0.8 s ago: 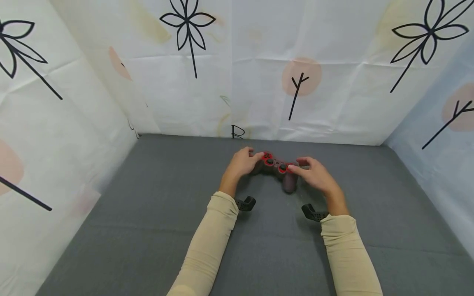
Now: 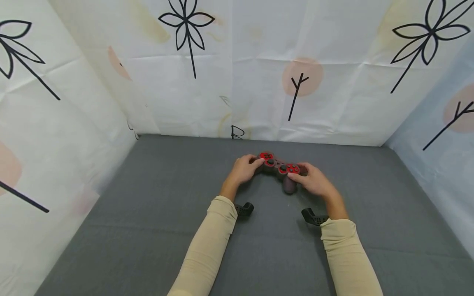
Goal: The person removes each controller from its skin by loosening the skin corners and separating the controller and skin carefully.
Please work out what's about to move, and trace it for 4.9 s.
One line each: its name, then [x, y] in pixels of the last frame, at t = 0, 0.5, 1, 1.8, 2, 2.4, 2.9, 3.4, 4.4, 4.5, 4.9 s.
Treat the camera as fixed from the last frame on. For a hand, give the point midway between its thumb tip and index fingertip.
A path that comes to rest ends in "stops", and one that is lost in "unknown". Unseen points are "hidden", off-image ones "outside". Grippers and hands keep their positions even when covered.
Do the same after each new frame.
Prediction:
red game controller: [279, 164] [277, 163] [275, 159] [269, 160] [268, 160] [268, 161] [268, 162] [269, 162] [271, 162] stops
dark gray silicone controller skin: [278, 169] [276, 168] [274, 162] [268, 164] [268, 164] [269, 165] [269, 166] [269, 167] [272, 165] stops
left hand: [260, 158] [258, 157] [261, 153] [262, 156] [262, 157] [263, 157] [262, 162] [264, 165] [268, 163] stops
right hand: [293, 169] [291, 167] [288, 161] [282, 161] [280, 163] [277, 164] [277, 168] [278, 173] [285, 160] [286, 160] [289, 162]

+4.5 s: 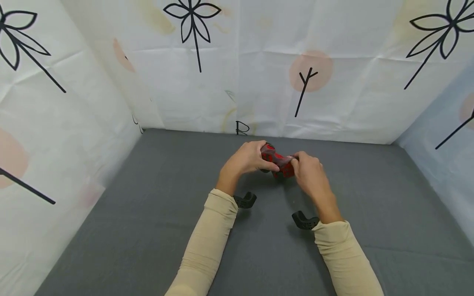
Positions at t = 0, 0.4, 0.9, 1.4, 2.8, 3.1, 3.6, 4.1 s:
red game controller: [278, 159] [280, 160] [280, 163] [277, 163] [273, 157] [270, 157] stops
left hand: [274, 160] [275, 158] [275, 164] [272, 163] [268, 156] [261, 152] [259, 155] [258, 157]
right hand: [292, 158] [295, 159] [296, 160] [297, 156] [296, 159] [292, 161] [288, 169] [284, 166]

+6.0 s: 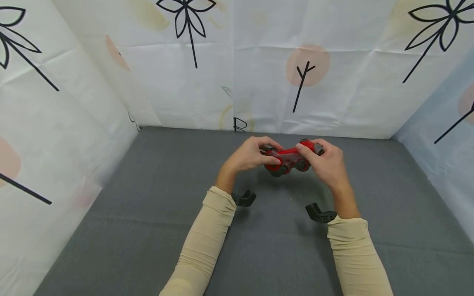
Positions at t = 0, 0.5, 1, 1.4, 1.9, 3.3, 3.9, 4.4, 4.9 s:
red game controller: [290, 155] [293, 158] [294, 159] [293, 159] [294, 158] [299, 157] [296, 156] [293, 158] [297, 158]
left hand: [281, 156] [285, 161] [286, 162] [284, 155] [285, 151] [289, 142] [285, 147] stops
right hand: [301, 146] [305, 148] [307, 148] [305, 147] [306, 148] [312, 145] [306, 147] [303, 148] [308, 149]

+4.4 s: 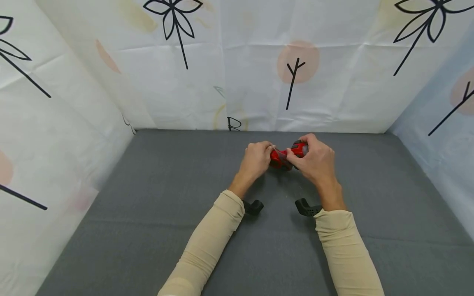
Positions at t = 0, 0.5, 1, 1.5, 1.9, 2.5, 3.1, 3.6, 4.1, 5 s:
red game controller: [286, 155] [290, 155] [294, 151] [297, 147] [300, 142] [309, 144] [300, 147] [294, 146] [273, 135] [281, 134]
dark gray silicone controller skin: [285, 160] [288, 159] [293, 157] [296, 153] [300, 149] [307, 152] [300, 154] [294, 154] [275, 143] [282, 142]
left hand: [274, 147] [275, 146] [274, 141] [276, 138] [277, 137] [280, 146] [283, 144] [287, 145] [267, 135] [276, 134]
right hand: [295, 145] [299, 145] [306, 140] [316, 135] [322, 129] [325, 135] [315, 137] [309, 137] [302, 125] [311, 128]

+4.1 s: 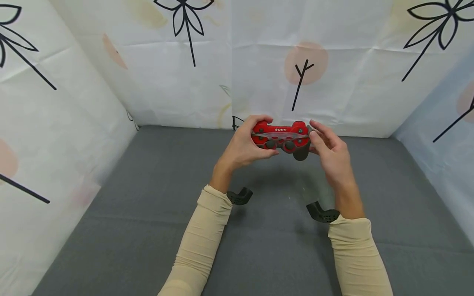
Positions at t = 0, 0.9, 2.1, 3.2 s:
red game controller: [281, 136] [289, 135] [265, 131] [281, 144]
left hand: [275, 135] [283, 135] [260, 130] [277, 143]
right hand: [311, 127] [320, 130] [297, 137] [292, 151]

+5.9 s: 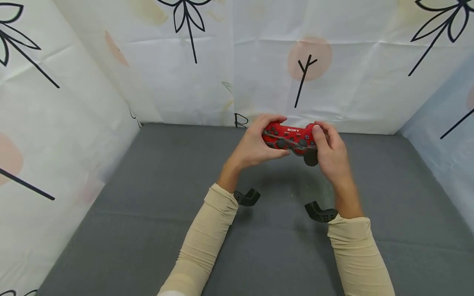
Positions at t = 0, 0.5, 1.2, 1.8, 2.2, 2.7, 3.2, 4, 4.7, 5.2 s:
red game controller: [292, 136] [297, 139] [301, 141] [298, 143] [302, 142] [304, 142] [307, 138] [325, 134] [325, 135] [321, 138]
dark gray silicone controller skin: [293, 146] [297, 149] [301, 151] [296, 151] [300, 153] [303, 153] [301, 148] [319, 144] [319, 146] [317, 151]
left hand: [287, 135] [291, 138] [288, 146] [287, 143] [291, 150] [292, 152] [286, 142] [299, 139] [295, 144] [292, 156]
right hand: [314, 124] [316, 126] [321, 125] [315, 131] [320, 131] [325, 129] [330, 125] [348, 125] [346, 127] [340, 131]

